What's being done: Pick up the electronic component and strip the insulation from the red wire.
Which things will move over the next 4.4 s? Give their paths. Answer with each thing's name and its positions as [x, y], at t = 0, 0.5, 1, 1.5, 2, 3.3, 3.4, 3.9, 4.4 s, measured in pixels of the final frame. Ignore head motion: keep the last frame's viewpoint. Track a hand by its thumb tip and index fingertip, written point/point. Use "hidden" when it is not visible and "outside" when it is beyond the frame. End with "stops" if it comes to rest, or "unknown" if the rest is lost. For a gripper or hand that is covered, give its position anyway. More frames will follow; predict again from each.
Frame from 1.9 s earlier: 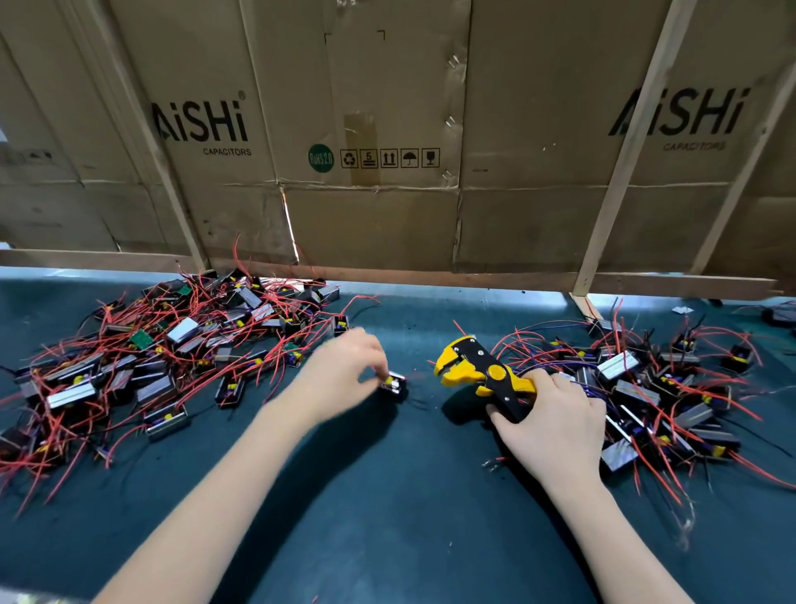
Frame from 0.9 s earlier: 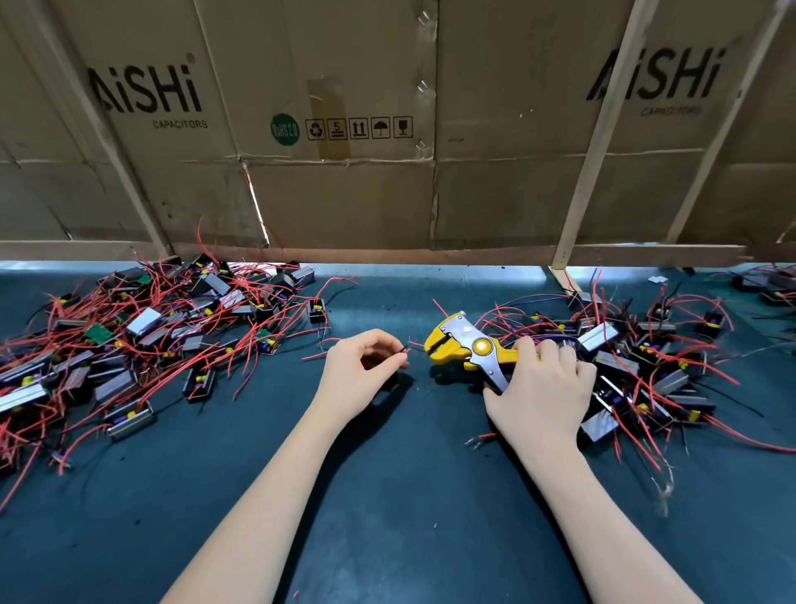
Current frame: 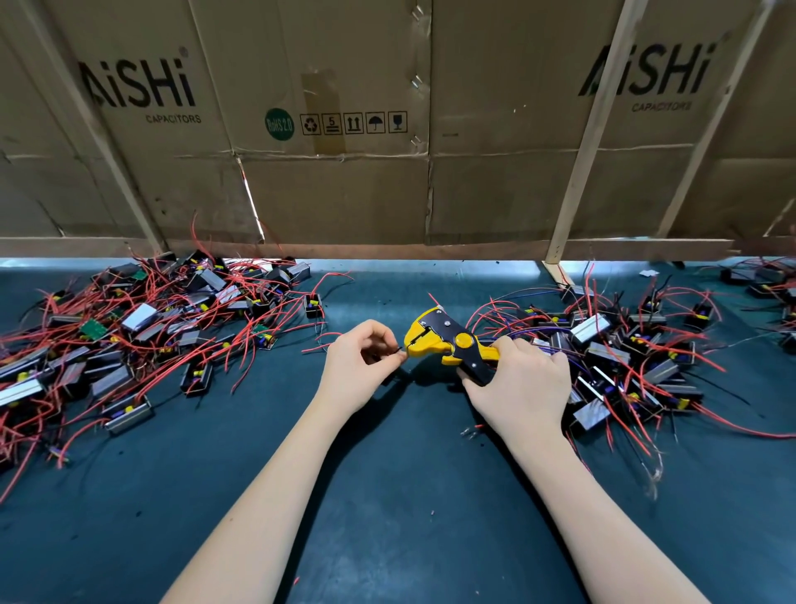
right hand: [462, 372]/[500, 368] [467, 366]/[502, 365] [476, 361]/[513, 343] [474, 368]/[507, 352] [475, 364]/[510, 348] [464, 373]/[502, 362] [463, 374]/[499, 366] [459, 369]/[498, 363] [461, 366]/[502, 353]

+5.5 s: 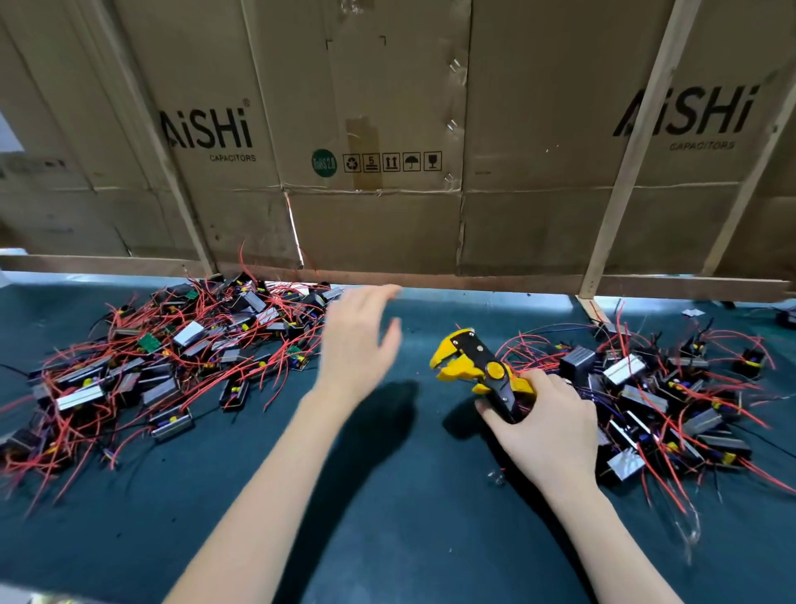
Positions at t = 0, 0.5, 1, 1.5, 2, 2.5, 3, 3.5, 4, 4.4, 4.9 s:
yellow and black wire stripper: [490, 371] [510, 363] [511, 365] [514, 367] [619, 358] [494, 371] [492, 379] [497, 379] [482, 382] stops
black component with red wires: [233, 394] [309, 386] [377, 378] [400, 404] [417, 407] [415, 416] [414, 420] [415, 422] [415, 433] stops
left hand: [377, 320]/[379, 290] [253, 362]/[213, 365] [364, 397]/[390, 375] [402, 412]/[412, 403] [403, 373]/[388, 376] [416, 401]/[415, 393] [420, 407]/[408, 396] [420, 403]/[416, 398] [419, 407]/[424, 404] stops
right hand: [477, 400]/[511, 400] [487, 383]/[480, 388] [485, 389]/[478, 381] [483, 379]/[484, 401] [560, 355]/[550, 380] [504, 413]/[536, 384] [504, 418]/[533, 395] [508, 420]/[540, 396] [508, 411]/[533, 393] [498, 420]/[526, 407] [494, 429]/[524, 417]

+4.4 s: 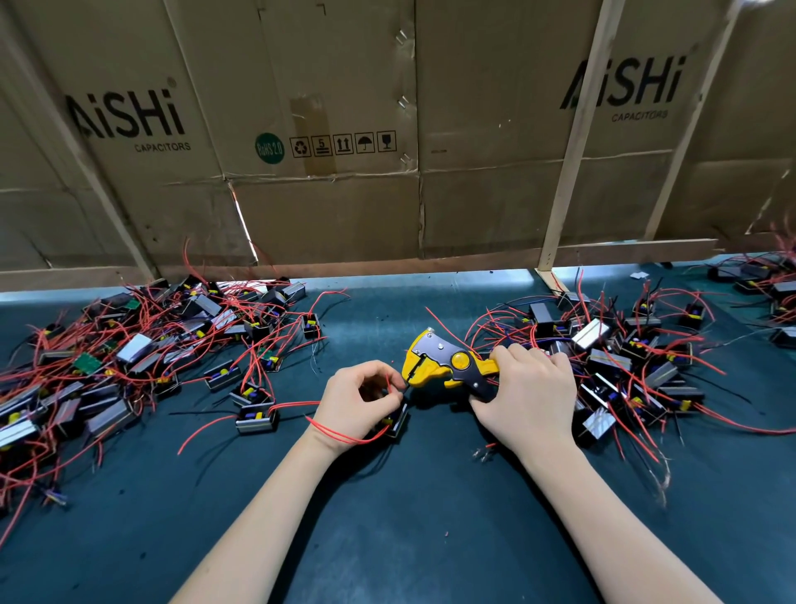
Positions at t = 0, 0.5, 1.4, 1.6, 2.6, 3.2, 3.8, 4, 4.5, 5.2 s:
yellow and black wire stripper: [455, 364] [456, 366] [467, 360] [456, 362] [459, 360] [463, 363] [458, 361] [464, 361] [478, 374] [473, 337]
black component with red wires: [394, 422] [393, 422] [397, 418] [396, 418] [394, 420] [393, 421] [391, 421] [390, 420] [523, 291] [577, 316]
left hand: [394, 397]/[401, 393] [392, 397]/[400, 395] [404, 393]/[406, 398] [402, 391]/[405, 399] [400, 394]/[403, 402] [401, 395]/[403, 404] [400, 395]/[400, 403] [394, 394]/[394, 399] [505, 276]/[509, 263] [307, 407]/[304, 382]
right hand: [477, 398]/[503, 382] [474, 407]/[503, 392] [481, 388]/[512, 371] [470, 391]/[500, 370] [468, 405]/[501, 392] [477, 395]/[507, 374] [463, 390]/[497, 384] [471, 395]/[504, 374] [472, 406]/[499, 385] [446, 359]/[461, 372]

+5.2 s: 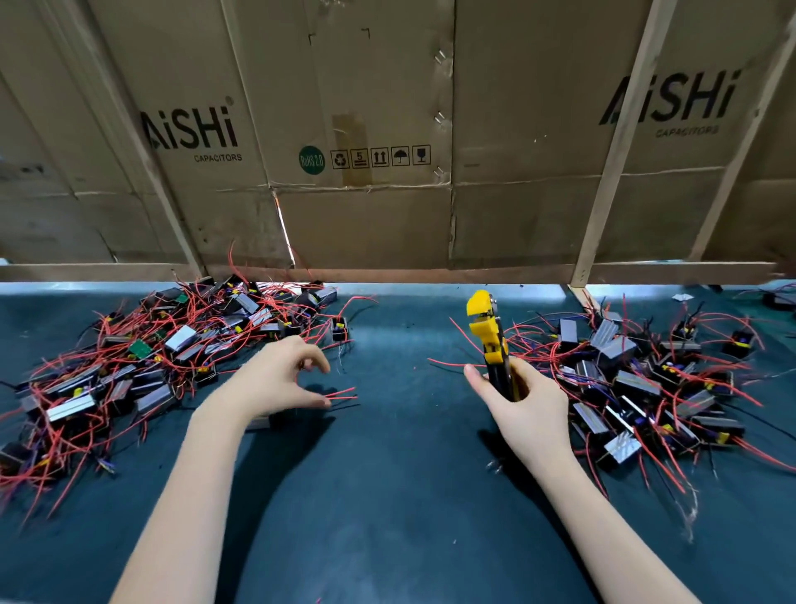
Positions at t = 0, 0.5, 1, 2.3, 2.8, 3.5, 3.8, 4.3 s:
yellow and black wire stripper: [494, 349] [501, 349] [528, 351] [490, 366] [487, 371] [491, 369] [501, 361] [499, 369]
black component with red wires: [257, 421] [428, 421] [389, 413] [399, 415] [398, 416] [393, 414] [396, 418] [399, 418]
left hand: [330, 405]/[328, 381] [461, 445]/[453, 439] [373, 370]/[331, 403] [421, 385]/[424, 393] [416, 387]/[421, 396] [410, 370]/[404, 379] [409, 385]/[415, 373] [424, 379]/[428, 382]
right hand: [466, 368]/[480, 383] [475, 370]/[491, 392] [491, 363]/[494, 371] [490, 396]/[531, 396] [490, 402]/[528, 402] [491, 401]/[530, 404] [498, 390]/[546, 381] [502, 400]/[540, 385]

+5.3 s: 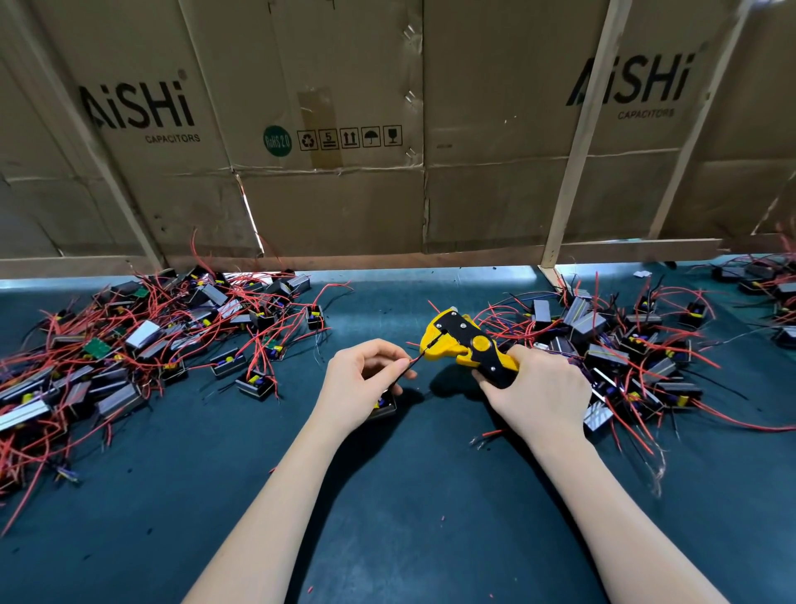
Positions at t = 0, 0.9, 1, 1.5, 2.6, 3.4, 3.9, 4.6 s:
yellow and black wire stripper: [476, 345] [457, 363] [450, 365] [428, 358] [476, 333] [494, 334] [491, 325] [476, 350]
black component with red wires: [383, 403] [355, 389] [341, 341] [567, 345] stops
black component with red wires: [229, 362] [229, 362] [229, 362] [229, 362] [229, 362] [229, 362] [411, 387] [412, 404]
left hand: [404, 363]/[406, 366] [360, 355]/[356, 360] [360, 330]/[358, 336] [595, 329]/[568, 248] [226, 360]/[234, 357] [367, 356]/[382, 349] [409, 368]/[411, 365] [417, 379]/[418, 375]
right hand: [473, 373]/[507, 373] [466, 401]/[496, 376] [462, 403]/[492, 378] [470, 401]/[493, 376] [454, 368]/[452, 366] [474, 363]/[464, 342] [481, 359]/[508, 359] [486, 389]/[525, 370]

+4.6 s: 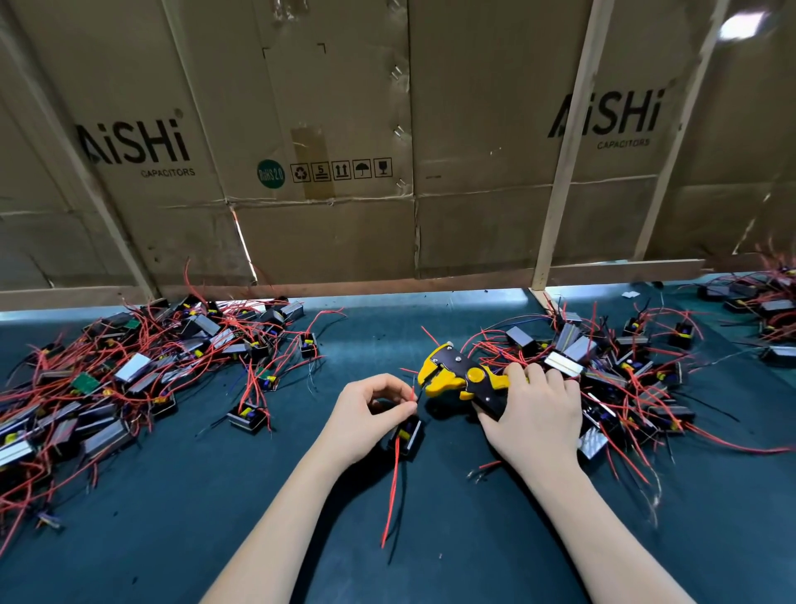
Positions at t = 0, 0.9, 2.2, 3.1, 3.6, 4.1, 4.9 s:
yellow and black wire stripper: [470, 376] [462, 383] [463, 381] [465, 379] [478, 400] [451, 388] [458, 387]
black component with red wires: [407, 435] [394, 433] [394, 438] [380, 415] [544, 323] hidden hidden
black component with red wires: [246, 417] [246, 417] [246, 417] [246, 417] [246, 417] [246, 417] [358, 434]
left hand: [411, 408]/[412, 404] [399, 409]/[405, 407] [409, 405]/[413, 414] [371, 379]/[373, 384] [536, 302]/[531, 245] [224, 327]/[226, 313] [355, 418]/[338, 418]
right hand: [481, 416]/[519, 396] [473, 421]/[501, 407] [475, 414]/[503, 404] [472, 410]/[507, 391] [466, 422]/[497, 402] [458, 422]/[488, 400] [466, 420]/[495, 398]

